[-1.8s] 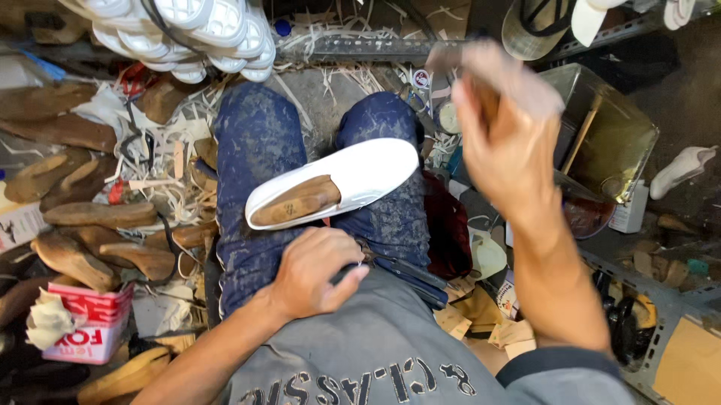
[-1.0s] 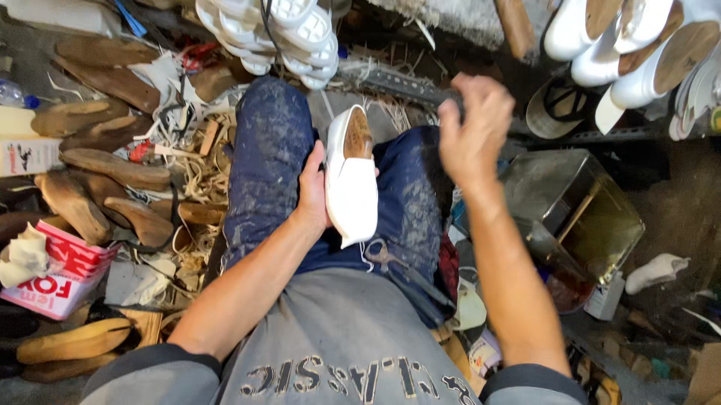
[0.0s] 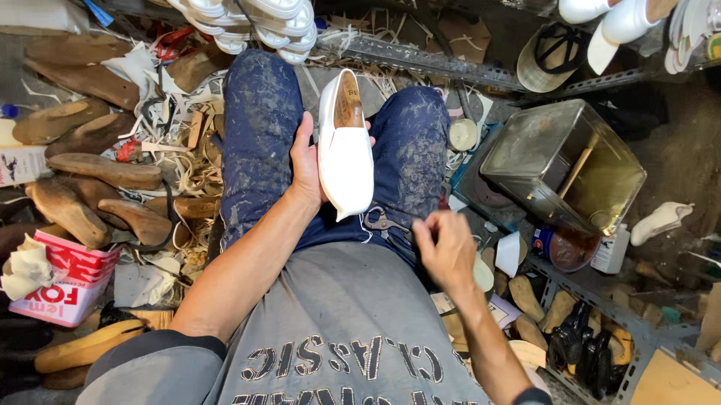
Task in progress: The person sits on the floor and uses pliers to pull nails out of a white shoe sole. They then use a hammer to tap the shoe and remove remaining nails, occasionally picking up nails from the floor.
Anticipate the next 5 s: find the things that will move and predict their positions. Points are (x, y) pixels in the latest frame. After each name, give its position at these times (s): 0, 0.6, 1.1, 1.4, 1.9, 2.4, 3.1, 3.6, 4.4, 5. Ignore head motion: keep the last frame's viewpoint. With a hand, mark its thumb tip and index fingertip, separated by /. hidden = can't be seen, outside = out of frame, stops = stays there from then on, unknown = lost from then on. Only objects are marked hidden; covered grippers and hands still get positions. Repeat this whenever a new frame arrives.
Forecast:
white shoe on a wooden last: (346, 146) (366, 142) (370, 136) (395, 131) (416, 140) (409, 146) (420, 165) (406, 147) (397, 167) (387, 155)
metal pincer pliers: (393, 231) (419, 207) (424, 211) (413, 180) (455, 181) (448, 188) (458, 222) (438, 190) (424, 217) (410, 219)
left hand: (308, 116)/(356, 119) (371, 133)/(345, 100) (362, 116)/(353, 108) (379, 134)/(373, 138) (403, 159)/(404, 150) (409, 176)/(424, 127) (417, 190)/(438, 152) (401, 174)/(420, 127) (396, 202)/(413, 152) (390, 167)/(396, 139)
right hand: (416, 223)/(427, 225) (402, 228)/(388, 213) (418, 224)/(395, 220) (418, 209)/(418, 228) (472, 209)/(462, 222) (457, 218)/(448, 231) (463, 237)/(442, 238) (437, 211)/(434, 232) (426, 233)/(428, 247) (421, 226)/(425, 238)

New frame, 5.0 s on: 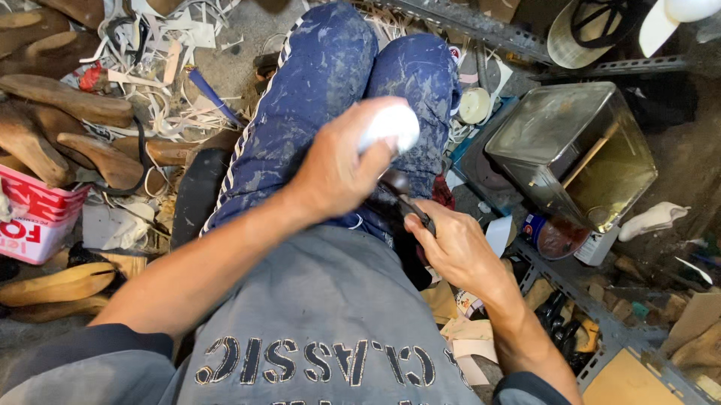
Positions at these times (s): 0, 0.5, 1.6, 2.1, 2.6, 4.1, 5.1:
white shoe on a wooden last: (386, 129) (381, 109) (388, 138) (383, 122) (356, 96) (363, 106) (357, 98)
metal pincer pliers: (403, 202) (414, 147) (404, 197) (408, 228) stops
left hand: (388, 143)/(400, 108) (384, 85)/(402, 64) (393, 144)/(410, 112) (392, 129)/(404, 88) (367, 56)/(359, 6) (377, 73)/outside (367, 69)/outside
right hand: (415, 212)/(416, 225) (424, 168)/(402, 167) (404, 207)/(403, 216) (439, 171)/(438, 137) unknown

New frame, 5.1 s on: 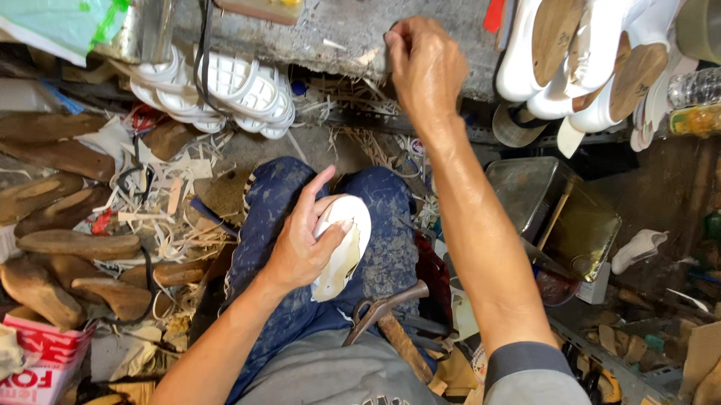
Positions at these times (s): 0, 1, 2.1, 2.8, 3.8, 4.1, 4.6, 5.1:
white shoe on a wooden last: (341, 245) (344, 245) (343, 251) (352, 255) (347, 250) stops
right hand: (394, 33)/(395, 41) (416, 143)/(413, 150) (376, 209)/(378, 211) (454, 157)/(449, 153) (438, 12)/(436, 10) outside (408, 81)/(408, 92) (380, 218)/(380, 217)

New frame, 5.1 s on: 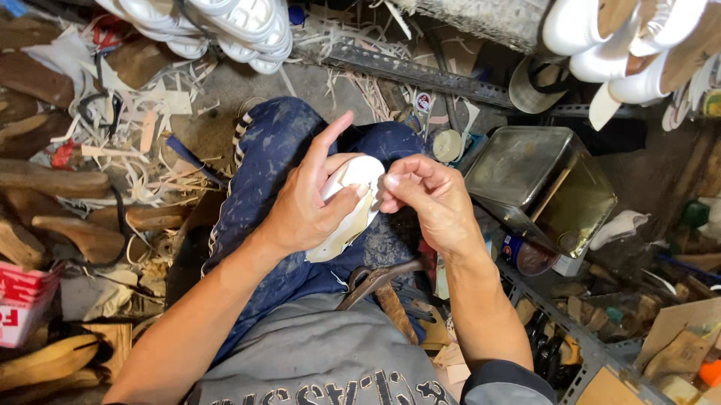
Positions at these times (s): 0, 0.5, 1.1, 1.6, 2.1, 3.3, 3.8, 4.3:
white shoe on a wooden last: (347, 208) (347, 207) (346, 213) (351, 231) (355, 233) (353, 229) stops
wooden-handled cobbler's hammer: (386, 296) (386, 296) (380, 290) (416, 305) (457, 215) (426, 175) (444, 185) (459, 221)
left hand: (358, 195)/(349, 116) (359, 195)/(353, 117) (355, 191)/(341, 118) (362, 197)/(388, 175) (372, 201)/(398, 182) (372, 194)/(398, 172) (372, 195)/(395, 168) (364, 201)/(368, 132)
right hand: (387, 179)/(387, 178) (380, 174)/(384, 176) (375, 315)/(395, 292) (416, 321)/(408, 320) (417, 221)/(440, 181) (390, 182)/(407, 158) (427, 187)/(429, 157) (432, 218)/(419, 235)

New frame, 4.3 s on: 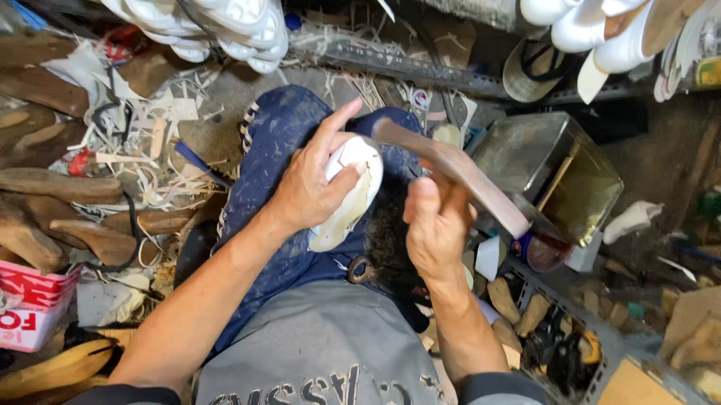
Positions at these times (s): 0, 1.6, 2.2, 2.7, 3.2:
white shoe on a wooden last: (348, 192) (352, 280) (361, 228) (345, 224) (341, 242)
wooden-handled cobbler's hammer: (448, 180) hidden (466, 276) (512, 31) hidden
left hand: (357, 169)/(358, 101) (356, 313)/(337, 273) (376, 249)/(353, 170) (354, 241)/(360, 195) (350, 293)/(369, 261)

